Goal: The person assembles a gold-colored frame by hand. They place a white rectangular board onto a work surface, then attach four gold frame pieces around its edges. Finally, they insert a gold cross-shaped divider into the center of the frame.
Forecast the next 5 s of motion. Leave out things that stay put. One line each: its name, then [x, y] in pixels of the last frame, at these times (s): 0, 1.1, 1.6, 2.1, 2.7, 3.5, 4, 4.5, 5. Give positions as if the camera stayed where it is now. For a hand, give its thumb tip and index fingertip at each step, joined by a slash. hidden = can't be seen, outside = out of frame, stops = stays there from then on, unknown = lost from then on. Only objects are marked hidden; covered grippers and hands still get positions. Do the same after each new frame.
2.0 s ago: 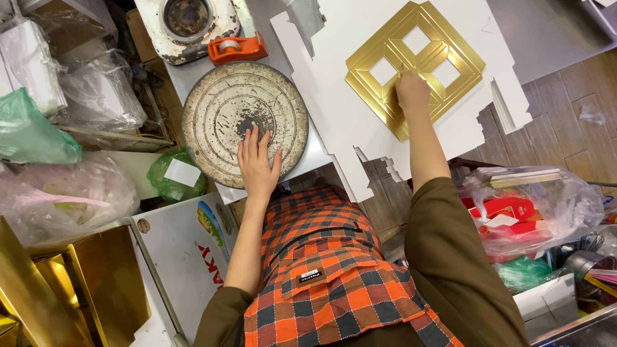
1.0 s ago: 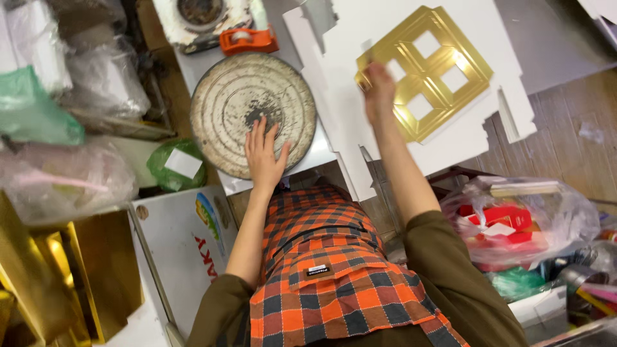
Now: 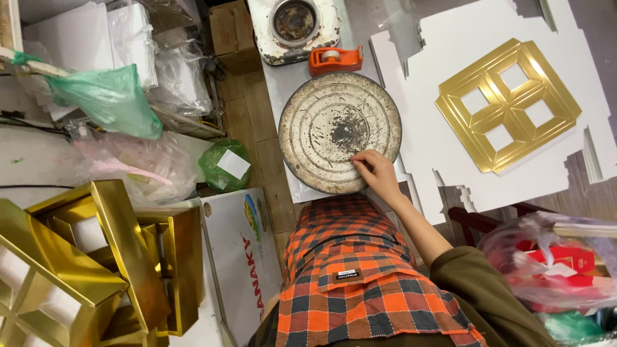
white and gold cardboard box blank: [496, 104] [496, 104] [496, 104] [491, 107] [507, 99] [331, 90] [339, 90] [336, 79] [331, 83]
gold four-window divider panel: [507, 106] [507, 106] [507, 106] [511, 106] [536, 91] stops
left hand: [287, 236]/[291, 240] [282, 246]/[279, 245] [339, 197]/[343, 181] [421, 165]/[396, 155] [452, 129]/[449, 112] [288, 184]/[294, 141] [297, 171]/[311, 154] [310, 144]/[291, 99] [327, 164]/[325, 118]
right hand: [356, 163]/[354, 159] [377, 158]/[382, 147] [451, 154]/[467, 139] [471, 152]/[478, 138] [480, 139]/[490, 117] [417, 153]/[392, 128] [418, 157]/[391, 138] [386, 143]/[395, 88] [368, 160]/[364, 111]

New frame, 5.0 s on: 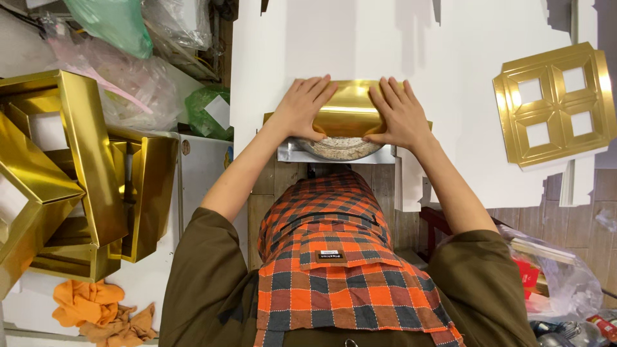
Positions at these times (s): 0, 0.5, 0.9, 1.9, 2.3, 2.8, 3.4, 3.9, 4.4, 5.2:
white and gold cardboard box blank: [345, 48] [343, 60] [351, 63] [350, 73] [349, 73] [349, 73] [344, 67] [342, 56] [362, 66] [336, 122]
left hand: [322, 135]/[332, 83] [325, 141]/[326, 115] [330, 157]/[326, 127] [336, 167]/[334, 140] [334, 167]/[332, 146] [325, 153]/[333, 140] [334, 129]/[335, 96] [329, 120]/[335, 89] [330, 149]/[324, 129] [339, 221]/[359, 181]
right hand: [365, 139]/[374, 86] [370, 139]/[375, 122] [364, 158]/[373, 133] [364, 152]/[368, 142] [358, 165]/[366, 148] [357, 163]/[367, 141] [346, 134]/[358, 104] [341, 133]/[346, 100] [331, 129]/[347, 114] [316, 75]/[323, 50]

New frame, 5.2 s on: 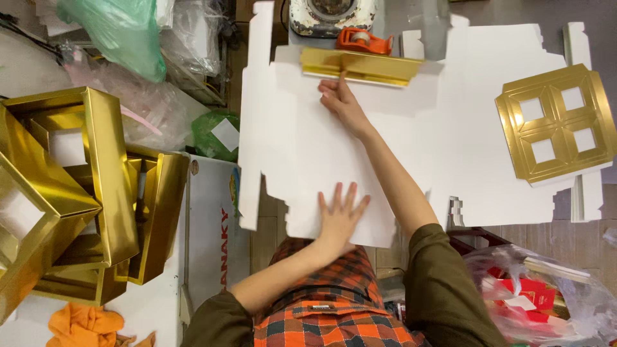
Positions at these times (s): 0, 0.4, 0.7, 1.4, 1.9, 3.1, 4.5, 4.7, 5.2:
white and gold cardboard box blank: [345, 135] [342, 121] [358, 110] [364, 92] [355, 90] [344, 74] [351, 91] stops
left hand: [347, 233]/[368, 192] [336, 229]/[351, 180] [285, 193]/[322, 148] [296, 147]/[307, 141] [312, 132]/[327, 86] [333, 141]/[332, 120] [345, 171]/[339, 148] [343, 170]/[338, 149] [340, 150]/[333, 142]
right hand: [326, 92]/[332, 69] [370, 206]/[358, 152] [389, 198]/[381, 155] [424, 165]/[400, 150] [382, 143]/[375, 108] [375, 135]/[376, 121] [360, 170]/[369, 152] [361, 169]/[369, 153] [366, 152]/[375, 145]

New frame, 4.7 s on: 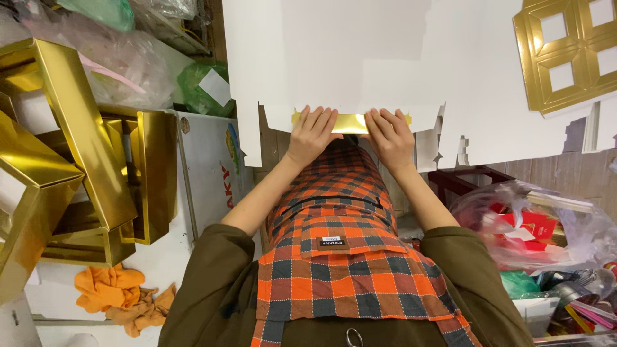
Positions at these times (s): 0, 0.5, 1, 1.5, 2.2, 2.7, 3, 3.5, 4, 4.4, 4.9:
white and gold cardboard box blank: [345, 37] [345, 37] [347, 28] [348, 31] [364, 56] [353, 53] [352, 50] [349, 53] [341, 34] [343, 27] [331, 28]
left hand: [341, 134]/[334, 110] [336, 112]/[327, 104] [341, 91]/[329, 68] [339, 85]/[340, 60] [298, 111]/[306, 88] [260, 109]/[287, 88] [263, 109]/[279, 94] [280, 115]/[302, 104] [273, 89]/[274, 98] [317, 93]/[325, 50] [346, 113]/[349, 58]
right hand: [360, 131]/[368, 113] [365, 112]/[375, 103] [350, 98]/[362, 63] [352, 103]/[360, 76] [455, 38]/[470, 16] [439, 121]/[407, 92] [421, 122]/[403, 105] [395, 138]/[389, 113] [407, 95]/[418, 96] [405, 92]/[412, 85] [521, 39]/[551, 21]

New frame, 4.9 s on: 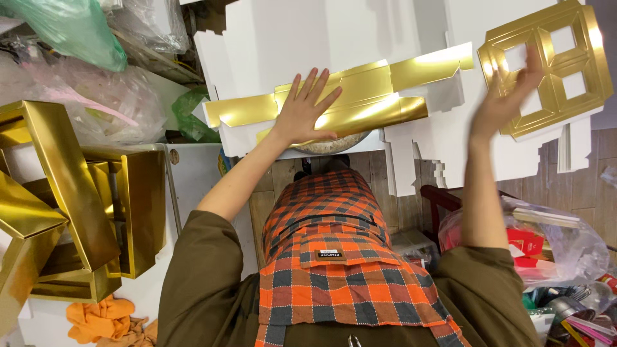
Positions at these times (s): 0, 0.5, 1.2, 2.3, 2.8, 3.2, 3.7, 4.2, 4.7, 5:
white and gold cardboard box blank: [323, 60] [330, 56] [331, 57] [344, 63] [335, 68] [341, 71] [350, 66] [347, 64] [338, 53] [337, 57]
left hand: [339, 136]/[340, 86] [337, 118]/[325, 87] [328, 134]/[326, 69] [335, 150]/[326, 114] [317, 116]/[323, 115] [323, 122]/[328, 116] [337, 148]/[331, 128] [327, 152]/[322, 133] [332, 120]/[323, 90] [331, 121]/[327, 88]
right hand: [499, 69]/[524, 54] [338, 107]/[344, 74] [355, 135]/[348, 69] [356, 150]/[359, 113] [370, 113]/[361, 105] [361, 116]/[361, 113] [357, 147]/[366, 122] [363, 147]/[366, 129] [350, 122]/[358, 89] [347, 124]/[345, 86]

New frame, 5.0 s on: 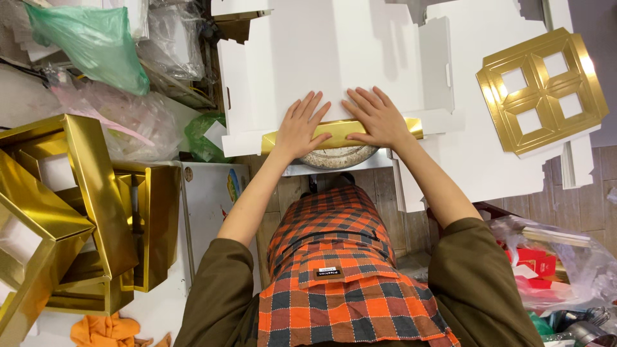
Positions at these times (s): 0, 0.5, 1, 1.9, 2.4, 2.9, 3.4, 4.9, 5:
white and gold cardboard box blank: [335, 72] [338, 67] [354, 83] [341, 96] [340, 89] [343, 82] stops
left hand: [331, 133]/[327, 101] [326, 150]/[324, 132] [319, 146]/[315, 130] [320, 195]/[331, 150] [345, 202]/[344, 151] [304, 145]/[312, 117] [331, 164]/[335, 130] [328, 155]/[327, 130] [325, 144]/[327, 132]
right hand: [346, 136]/[344, 99] [360, 149]/[355, 136] [323, 162]/[323, 142] [430, 167]/[396, 136] [412, 153]/[393, 132] [384, 126]/[387, 121] [361, 157]/[356, 132] [366, 156]/[372, 125] [371, 144]/[370, 128]

